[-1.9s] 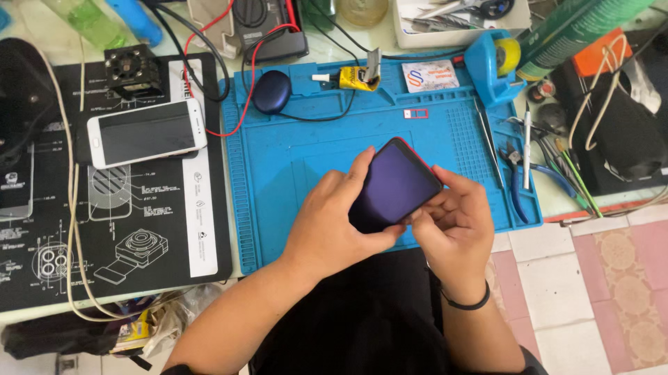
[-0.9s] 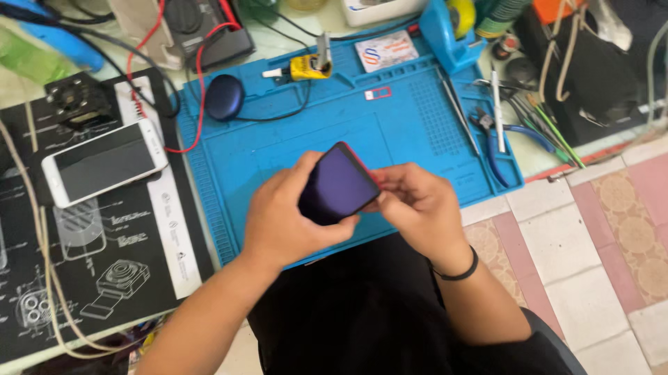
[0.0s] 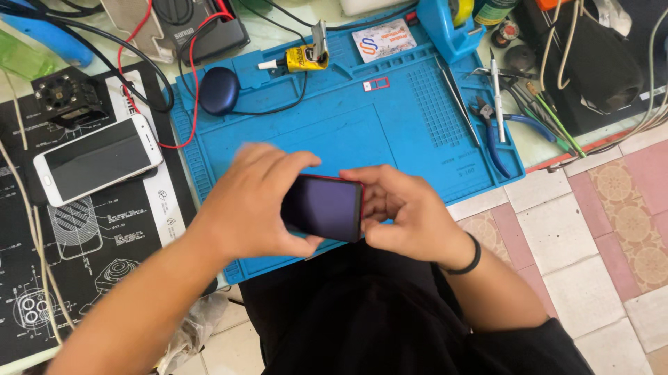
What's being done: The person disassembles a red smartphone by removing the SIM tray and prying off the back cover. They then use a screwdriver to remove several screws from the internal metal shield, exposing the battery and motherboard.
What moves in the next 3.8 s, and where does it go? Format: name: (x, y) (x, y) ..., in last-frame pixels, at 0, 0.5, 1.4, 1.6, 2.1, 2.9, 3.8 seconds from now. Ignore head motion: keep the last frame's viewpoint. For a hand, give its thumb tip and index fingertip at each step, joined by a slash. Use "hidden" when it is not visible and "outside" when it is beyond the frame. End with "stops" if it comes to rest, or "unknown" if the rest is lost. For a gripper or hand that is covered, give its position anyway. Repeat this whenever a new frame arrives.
red phone back cover: (318, 205) (273, 167) (275, 165) (276, 165) (296, 171) (314, 186) (321, 196)
smartphone body with black screen and battery: (318, 207) (269, 171) (270, 168) (272, 166) (293, 171) (312, 187) (320, 196)
left hand: (315, 238)/(314, 164) (303, 174)/(261, 150) (316, 178)/(258, 140) (324, 188)/(255, 129) (332, 194)/(279, 128) (327, 195)/(294, 132) (342, 218)/(303, 140)
right hand: (370, 224)/(348, 175) (337, 225)/(335, 191) (342, 228)/(337, 208) (344, 236)/(337, 213) (339, 237)/(328, 209) (335, 213)/(333, 196) (364, 174)/(354, 149)

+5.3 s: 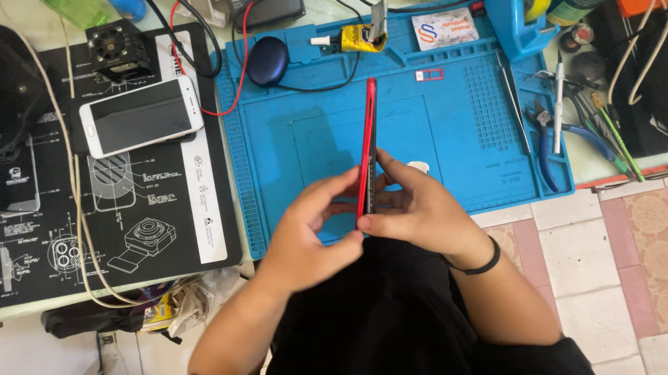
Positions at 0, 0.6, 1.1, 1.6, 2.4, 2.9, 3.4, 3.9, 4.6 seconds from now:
red phone back cover: (366, 154) (345, 175) (343, 178) (344, 159) (333, 166) (326, 172) (324, 180) (217, 186) (197, 188)
smartphone body with black screen and battery: (373, 156) (361, 163) (358, 163) (356, 158) (381, 150) (450, 141) (471, 146) (454, 145) (414, 158)
left hand: (356, 228)/(353, 166) (327, 156)/(317, 119) (307, 144)/(307, 133) (365, 201)/(342, 143) (348, 205)/(331, 150) (326, 216)/(338, 167) (316, 206)/(323, 179) (207, 205)/(195, 174) (253, 201)/(239, 181)
right hand: (362, 227)/(375, 150) (376, 237)/(384, 149) (380, 230)/(389, 155) (378, 219)/(358, 147) (415, 198)/(377, 157) (476, 169)/(451, 149) (491, 169)/(486, 147) (490, 166)/(475, 137) (455, 185)/(441, 152)

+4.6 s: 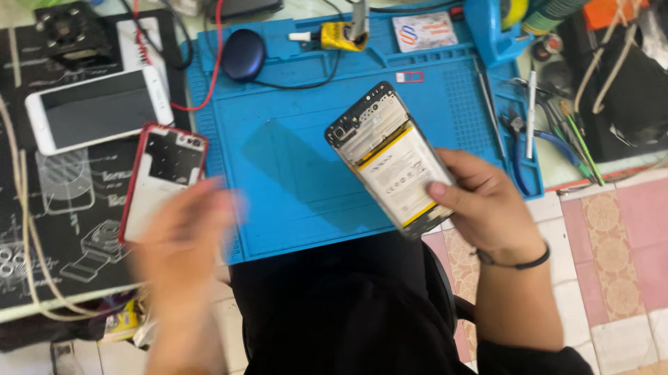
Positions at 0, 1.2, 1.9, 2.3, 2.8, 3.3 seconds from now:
smartphone body with black screen and battery: (392, 159) (379, 224) (387, 221) (383, 229) (344, 162) (469, 133)
left hand: (226, 203)/(211, 181) (353, 215)/(347, 208) (358, 225)/(360, 210) (347, 217)/(349, 214) (343, 217)/(335, 199) (397, 182)/(391, 170)
right hand: (432, 187)/(419, 154) (409, 217)/(399, 203) (414, 207)/(398, 185) (429, 204)/(403, 193) (350, 221)/(382, 129) (448, 182)/(481, 119)

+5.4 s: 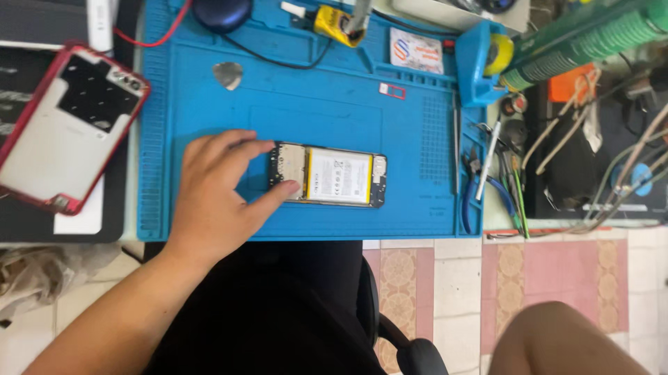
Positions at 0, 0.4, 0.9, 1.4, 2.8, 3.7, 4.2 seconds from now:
precision screwdriver: hidden hidden hidden (597, 191) (353, 157) hidden hidden
bunch of small hand tools: (506, 172) (506, 172) (510, 172) (596, 193) hidden hidden hidden
left hand: (289, 186)/(268, 148) (285, 190)/(265, 150) (285, 196)/(265, 157) (296, 214)/(277, 148) (302, 213)/(293, 167) (294, 210)/(284, 168) (293, 209)/(281, 169)
right hand: (560, 366)/(606, 337) (525, 172)/(526, 168) (507, 182)/(510, 171) (558, 188)/(576, 189) (341, 164)/(384, 119) (312, 167)/(338, 154) (327, 174)/(311, 160)

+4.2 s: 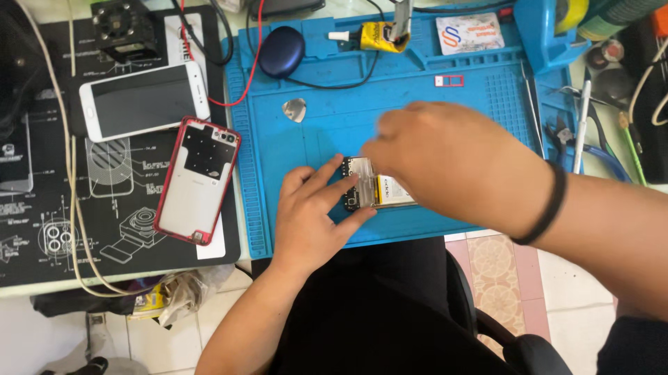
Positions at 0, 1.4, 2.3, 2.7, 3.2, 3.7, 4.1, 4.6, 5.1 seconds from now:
precision screwdriver: hidden (430, 123) (396, 141) (395, 137) (391, 142) (376, 138) (380, 141) (406, 125) (411, 103)
left hand: (371, 213)/(354, 178) (349, 121)/(345, 117) (369, 217)/(352, 132) (373, 219)/(347, 127) (374, 218)/(346, 126) (374, 217)/(346, 127) (373, 217)/(347, 131) (367, 179)/(351, 140) (334, 119)/(328, 114)
right hand: (397, 176)/(380, 165) (436, 130)/(445, 113) (400, 136)/(408, 129) (397, 133)/(404, 127) (384, 141)/(404, 128) (382, 144)/(363, 117) (382, 141)/(364, 121) (408, 127)/(410, 111) (418, 101)/(426, 89)

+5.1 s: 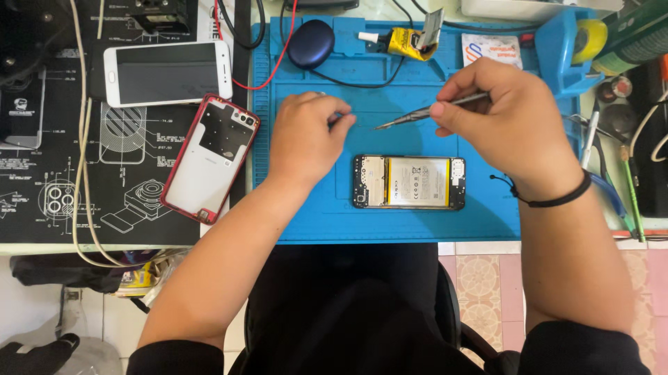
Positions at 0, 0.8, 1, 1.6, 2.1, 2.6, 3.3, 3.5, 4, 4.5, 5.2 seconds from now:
precision screwdriver: (430, 111) (396, 141) (396, 142) (384, 142) (373, 142) (385, 146) (407, 150) (395, 153) (370, 158) (374, 160) (427, 128)
left hand: (351, 118)/(346, 112) (366, 221)/(343, 113) (366, 220)/(345, 115) (363, 217)/(343, 129) (365, 215)/(326, 110) (361, 188)/(352, 136) (353, 161)/(355, 135) (352, 171)/(355, 150) (353, 169)/(354, 153) (354, 170)/(356, 152) (360, 142)/(355, 139)
right hand: (437, 110)/(446, 100) (393, 141)/(406, 133) (396, 141)/(408, 133) (363, 155)/(340, 147) (382, 141)/(367, 124) (392, 148)/(386, 141) (409, 147)/(417, 138) (399, 146)/(404, 141) (380, 150)/(389, 137) (386, 162)/(372, 140) (432, 132)/(440, 120)

